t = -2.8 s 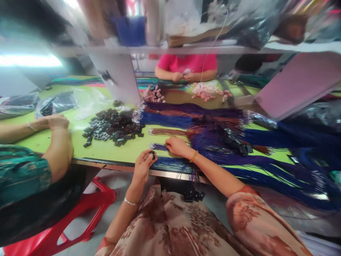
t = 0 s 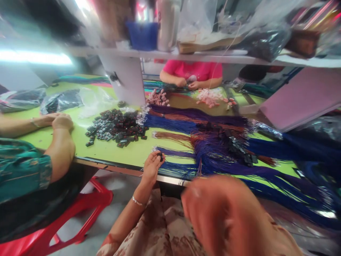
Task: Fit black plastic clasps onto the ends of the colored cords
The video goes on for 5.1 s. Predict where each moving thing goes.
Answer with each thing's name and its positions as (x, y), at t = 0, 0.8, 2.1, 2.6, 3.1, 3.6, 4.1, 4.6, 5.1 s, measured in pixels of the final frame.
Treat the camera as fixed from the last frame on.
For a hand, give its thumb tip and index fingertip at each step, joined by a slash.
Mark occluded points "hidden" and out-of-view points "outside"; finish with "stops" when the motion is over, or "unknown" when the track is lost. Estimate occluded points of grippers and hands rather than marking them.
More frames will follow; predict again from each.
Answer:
black plastic clasp: (160, 156) (160, 155) (163, 156) (163, 155) (224, 139) hidden hidden hidden hidden
black plastic clasp: hidden hidden hidden hidden hidden (125, 143) (127, 144) (133, 149) (153, 157)
brown cord: hidden (156, 136) (167, 154) (166, 155) hidden hidden hidden hidden hidden
left hand: (161, 156)/(159, 153) (162, 156)/(160, 153) (164, 157)/(162, 153) (163, 156)/(161, 152) (162, 154)/(161, 152) (128, 147)/(128, 142) (127, 146)/(127, 143) (134, 149)/(132, 145) (152, 157)/(152, 153)

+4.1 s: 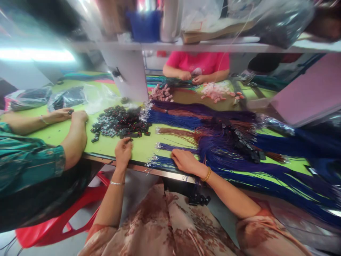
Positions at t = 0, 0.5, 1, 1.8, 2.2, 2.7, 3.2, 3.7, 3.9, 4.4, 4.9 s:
black plastic clasp: (131, 140) (136, 145) (156, 153) (160, 154) (161, 156) (160, 154) (162, 153) (162, 153) (162, 153) (164, 153) (164, 150)
blue cord: hidden hidden (162, 155) (164, 156) (164, 157) (179, 161) hidden hidden hidden hidden (183, 161)
purple cord: hidden hidden hidden hidden hidden (167, 146) (168, 150) (167, 153) (167, 153) (168, 153) (183, 153)
left hand: (130, 142)/(130, 139) (137, 145)/(135, 141) (155, 153)/(155, 149) (161, 156)/(159, 150) (160, 157)/(158, 152) (161, 155)/(159, 151) (162, 153)/(161, 149) (162, 153)/(162, 149) (162, 153)/(162, 149) (164, 153)/(162, 149) (164, 150)/(162, 147)
right hand: (173, 159)/(173, 159) (175, 157)/(175, 159) (164, 156)/(166, 158) (164, 157)/(167, 160) (163, 159)/(165, 162) (167, 138)/(168, 139) (167, 151)/(168, 152) (169, 156)/(169, 156) (169, 156)/(169, 156) (168, 155)/(168, 156) (174, 135)/(173, 137)

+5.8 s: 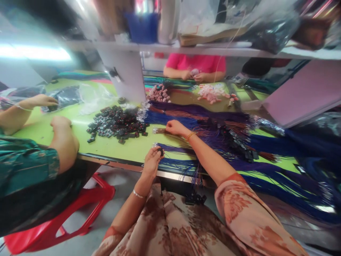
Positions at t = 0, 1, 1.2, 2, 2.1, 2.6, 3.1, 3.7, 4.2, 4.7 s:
black plastic clasp: (160, 151) (161, 151) (161, 152) (162, 151) (162, 151) (163, 152) (167, 148) (234, 134) hidden hidden
brown cord: (165, 130) (166, 148) (166, 149) (165, 149) (165, 149) (166, 150) hidden hidden hidden hidden
left hand: (161, 151)/(159, 148) (161, 151)/(159, 148) (161, 151)/(160, 148) (161, 150)/(160, 147) (161, 150)/(160, 147) (162, 151)/(160, 148) (161, 150)/(159, 146) (148, 147)/(148, 143) (124, 148)/(127, 147) (130, 149)/(133, 147)
right hand: (167, 130)/(168, 132) (166, 150)/(167, 151) (166, 151)/(167, 151) (165, 150)/(166, 150) (166, 150)/(166, 150) (165, 151)/(164, 151) (174, 146)/(171, 142) (224, 133)/(233, 126) (168, 161)/(169, 162) (162, 155)/(161, 156)

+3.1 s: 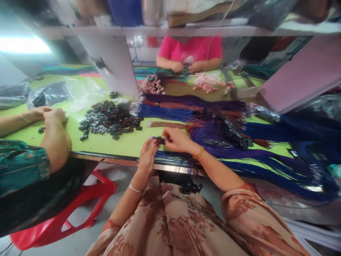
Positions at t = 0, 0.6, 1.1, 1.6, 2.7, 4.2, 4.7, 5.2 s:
black plastic clasp: (161, 141) (228, 123) hidden hidden hidden hidden hidden hidden
black plastic clasp: hidden hidden (120, 143) (125, 145) (149, 147) (154, 147) stops
blue cord: hidden hidden hidden (152, 149) (154, 146) (171, 154) (171, 154) hidden
purple cord: hidden hidden hidden hidden hidden (163, 140) (154, 137) (158, 144)
left hand: (155, 143)/(153, 140) (142, 142)/(142, 137) (118, 143)/(122, 143) (124, 145)/(127, 143) (148, 147)/(148, 142) (154, 146)/(152, 144) stops
right hand: (168, 139)/(165, 135) (219, 123)/(228, 114) (164, 154)/(164, 155) (156, 149)/(156, 150) (155, 147)/(158, 150) (167, 138)/(167, 140) (154, 138)/(154, 140) (159, 147)/(162, 149)

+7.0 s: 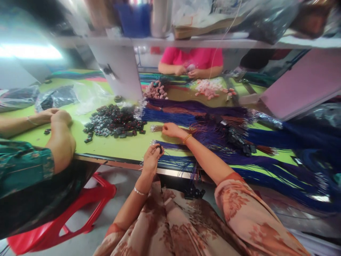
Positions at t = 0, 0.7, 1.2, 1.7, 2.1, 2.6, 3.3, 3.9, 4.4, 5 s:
black plastic clasp: (160, 149) (160, 148) (161, 150) (161, 150) (162, 149) (228, 127) hidden hidden hidden hidden
black plastic clasp: hidden hidden hidden hidden hidden hidden hidden (149, 149) (155, 151) (157, 153)
brown cord: (162, 129) (162, 142) (165, 147) (164, 148) (164, 149) hidden hidden hidden hidden hidden
left hand: (161, 148)/(159, 146) (160, 148)/(159, 146) (160, 148)/(159, 146) (162, 149)/(161, 146) (162, 148)/(160, 145) (161, 149)/(161, 144) (131, 139)/(133, 137) (148, 149)/(149, 144) (154, 151)/(154, 146) (157, 154)/(155, 150)
right hand: (165, 131)/(164, 133) (163, 145)/(164, 146) (164, 149)/(166, 151) (164, 150)/(165, 152) (164, 151)/(164, 149) (225, 127)/(232, 126) (165, 155)/(165, 156) (159, 152)/(159, 154) (160, 154)/(162, 156) (159, 157)/(160, 159)

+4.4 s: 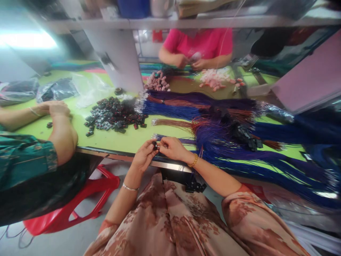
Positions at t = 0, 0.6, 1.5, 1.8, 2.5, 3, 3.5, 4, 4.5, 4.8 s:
blue cord: (159, 146) (160, 148) (177, 152) (177, 153) hidden hidden hidden (178, 153) (177, 153) hidden
purple cord: hidden hidden (167, 137) (164, 135) (164, 144) (164, 143) (164, 144) (178, 145) (177, 145) hidden
brown cord: hidden hidden hidden hidden hidden hidden hidden (167, 123) (163, 123) (155, 124)
left hand: (154, 145)/(155, 140) (157, 148)/(155, 144) (160, 145)/(158, 142) (160, 145)/(159, 142) (158, 144)/(158, 141) (159, 144)/(158, 141) (161, 144)/(158, 143) (160, 141)/(157, 140) stops
right hand: (161, 148)/(163, 150) (160, 151)/(161, 153) (171, 136)/(171, 137) (166, 135)/(166, 136) (165, 145)/(167, 147) (164, 146)/(167, 148) (164, 147)/(166, 150) (170, 124)/(170, 124) (166, 122)/(165, 124) (158, 128)/(158, 131)

